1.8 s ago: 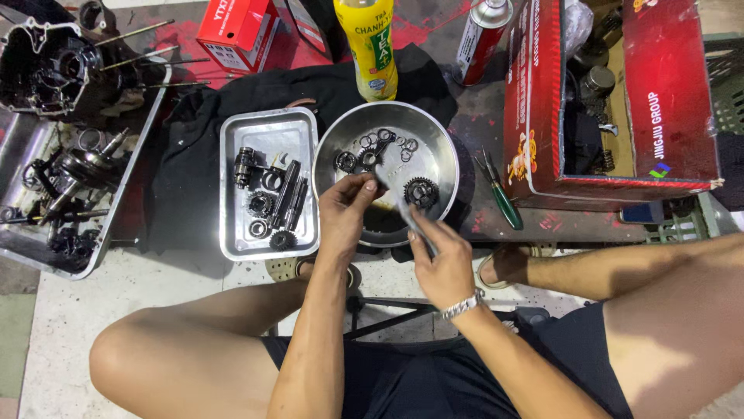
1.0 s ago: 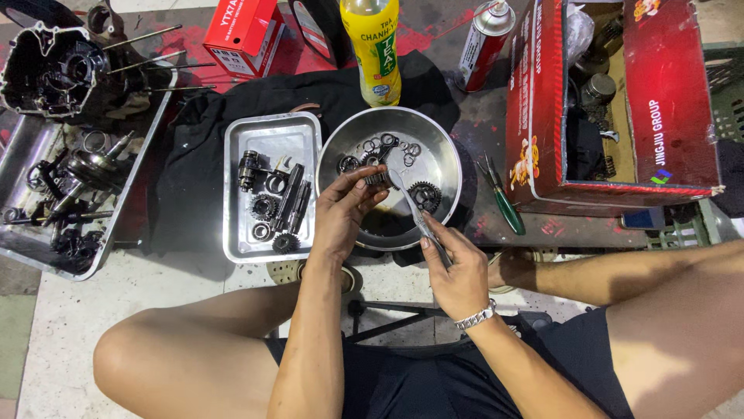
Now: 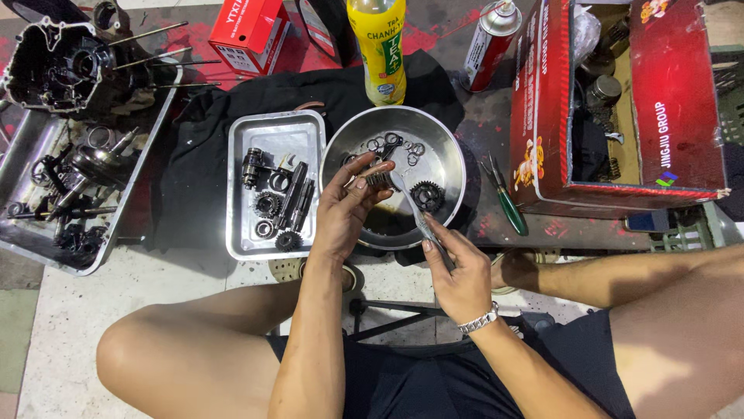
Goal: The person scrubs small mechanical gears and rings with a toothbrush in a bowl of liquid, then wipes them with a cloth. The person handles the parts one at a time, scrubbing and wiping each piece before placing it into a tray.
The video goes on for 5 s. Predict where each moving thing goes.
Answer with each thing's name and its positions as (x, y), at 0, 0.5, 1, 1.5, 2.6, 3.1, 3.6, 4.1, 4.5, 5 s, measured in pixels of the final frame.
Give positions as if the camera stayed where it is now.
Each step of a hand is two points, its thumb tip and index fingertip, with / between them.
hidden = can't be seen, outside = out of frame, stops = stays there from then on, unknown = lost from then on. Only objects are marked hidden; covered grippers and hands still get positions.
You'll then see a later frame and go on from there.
grey toothbrush: (418, 216) (417, 219) (427, 210) (435, 210) (430, 210) (428, 209) (428, 209) (430, 204) (422, 210) (420, 213)
small steel pinion gear: (378, 179) (376, 175) (374, 172) hidden (255, 225) stops
dark gear with raised hub: (352, 168) (352, 168) (352, 168) (352, 168) (352, 168) (352, 168) (352, 168) (352, 168) (354, 180) (360, 185)
left hand: (364, 179)/(372, 155) (372, 187)/(363, 150) (369, 187)/(361, 154) (303, 199)/(285, 196) (359, 182)/(351, 155) (382, 198)/(373, 177) (378, 194)/(372, 177) (375, 190)/(370, 178) (349, 183)/(351, 159) (359, 198)/(352, 171)
right hand: (426, 243)/(427, 217) (426, 245)/(429, 221) (436, 240)/(440, 215) (443, 240)/(448, 216) (437, 235)/(440, 215) (437, 237)/(440, 214) (437, 235)/(439, 213) (438, 233)/(440, 211) (430, 237)/(432, 216) (431, 238)/(430, 217)

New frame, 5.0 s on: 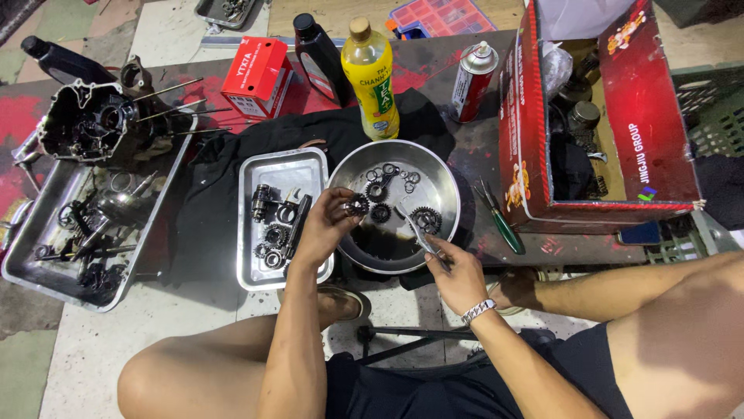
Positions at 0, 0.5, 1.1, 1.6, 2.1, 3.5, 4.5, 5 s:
grey toothbrush: (416, 233) (409, 249) (407, 248) (402, 238) (401, 236) (404, 241) (412, 235) (421, 241)
dark gear with raised hub: (356, 206) (365, 234) (375, 240) (377, 229) (376, 226) (372, 222) (377, 217) (363, 213)
left hand: (358, 220)/(351, 195) (365, 248)/(362, 226) (373, 256)/(373, 228) (388, 241)/(374, 220) (388, 239)/(374, 217) (384, 233)/(375, 205) (385, 234)/(377, 204) (370, 225)/(358, 201)
right hand: (427, 256)/(426, 236) (424, 267)/(428, 256) (420, 266)/(424, 253) (417, 262)/(420, 248) (415, 258)/(417, 247) (417, 259)/(417, 246) (425, 253)/(427, 243) (431, 258)/(437, 250)

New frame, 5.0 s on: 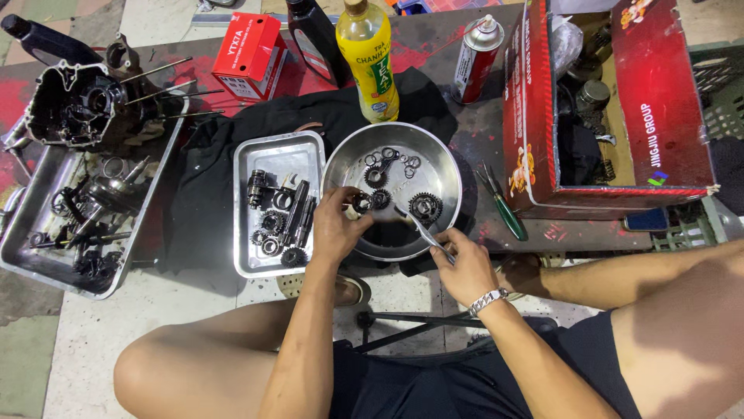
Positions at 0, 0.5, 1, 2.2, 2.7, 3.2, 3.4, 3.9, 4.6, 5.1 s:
grey toothbrush: (422, 232) (421, 223) (423, 221) (422, 208) (422, 202) stops
dark gear with raised hub: (362, 204) (377, 199) (379, 198) (413, 227) (414, 225) stops
left hand: (370, 215)/(356, 191) (375, 213)/(372, 183) (378, 212)/(377, 184) (410, 244)/(405, 221) (372, 202)/(367, 193) (368, 193)/(364, 180) (374, 199)/(371, 185) (348, 187)/(348, 176) (357, 191)/(356, 184) (379, 185)/(361, 161)
right hand: (433, 248)/(438, 240) (434, 246)/(438, 238) (436, 245)/(440, 236) (421, 226)/(423, 239) (423, 226)/(422, 238) stops

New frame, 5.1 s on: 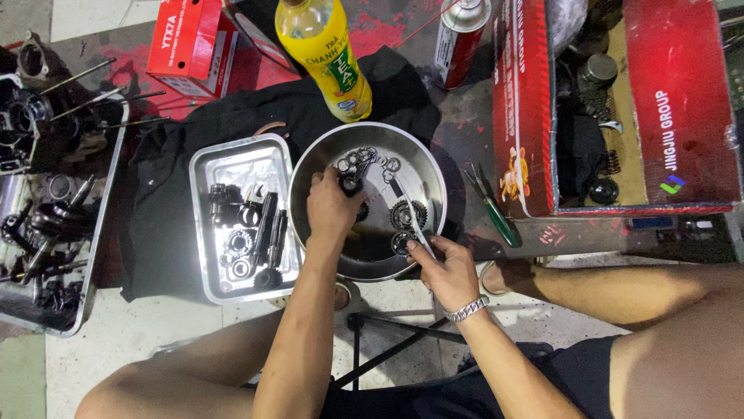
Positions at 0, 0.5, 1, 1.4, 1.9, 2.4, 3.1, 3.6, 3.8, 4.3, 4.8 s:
grey toothbrush: (412, 216) (445, 198) (445, 197) (442, 198) (444, 198) (439, 207) (434, 208) (431, 207) stops
dark gear with raised hub: (402, 243) (431, 225) (432, 223) (429, 224) (431, 224) (427, 231) (422, 233) stops
large black gear: (408, 215) (409, 218) (375, 176) (377, 185) stops
metal bushing ring: hidden hidden (398, 210) (398, 210) (398, 210) (398, 210) (392, 217) (381, 228) (377, 233) (366, 244) hidden
left hand: (362, 197)/(338, 171) (410, 242)/(406, 199) (387, 187)/(369, 156) (396, 243)/(398, 236) (361, 219)/(358, 209) (300, 242)/(294, 235) (396, 235)/(404, 218) (376, 247)/(378, 233) (374, 248)/(376, 234) (362, 249)/(358, 230) (372, 251)/(366, 234)
right hand: (411, 245)/(411, 256) (442, 227)/(441, 235) (441, 225)/(441, 235) (437, 225)/(437, 238) (439, 227)/(438, 237) (435, 234)/(435, 244) (431, 235)/(431, 244) stops

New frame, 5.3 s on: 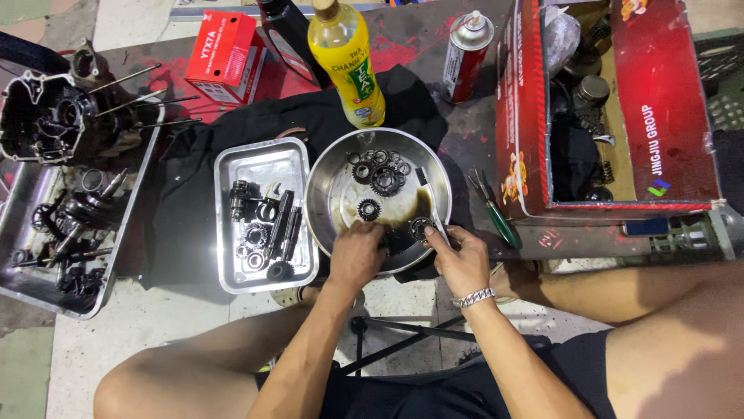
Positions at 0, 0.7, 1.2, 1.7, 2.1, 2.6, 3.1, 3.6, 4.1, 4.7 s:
metal bushing ring: hidden (373, 222) (356, 226) (356, 217) (355, 219) (354, 221) (364, 224) hidden hidden hidden
left hand: (378, 246)/(376, 230) (377, 236)/(376, 216) (369, 229)/(366, 206) (374, 222)/(369, 201) (365, 231)/(365, 218) (370, 226)/(365, 211) (360, 236)/(362, 212) (291, 208)/(288, 196) (251, 220)/(245, 216) (396, 258)/(392, 221)

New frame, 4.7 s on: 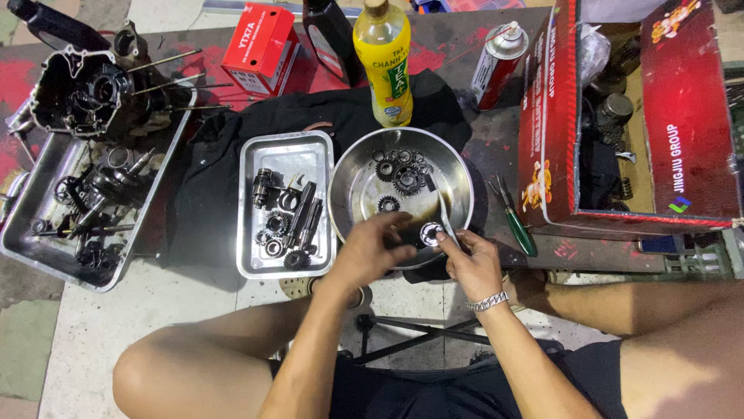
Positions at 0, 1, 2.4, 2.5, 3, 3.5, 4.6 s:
grey toothbrush: (441, 209) (419, 251) (406, 257) (418, 232) stops
dark gear with raised hub: (431, 234) (376, 222) (382, 204) (377, 208) (381, 210) stops
left hand: (411, 254)/(409, 219) (383, 237)/(375, 210) (389, 221)/(375, 194) (388, 222)/(375, 194) (389, 223)/(376, 198) (391, 226)/(382, 199) (376, 205)/(388, 214)
right hand: (440, 236)/(439, 241) (441, 264)/(439, 257) (420, 275)/(418, 257) (431, 254)/(432, 236) (426, 258)/(425, 235) stops

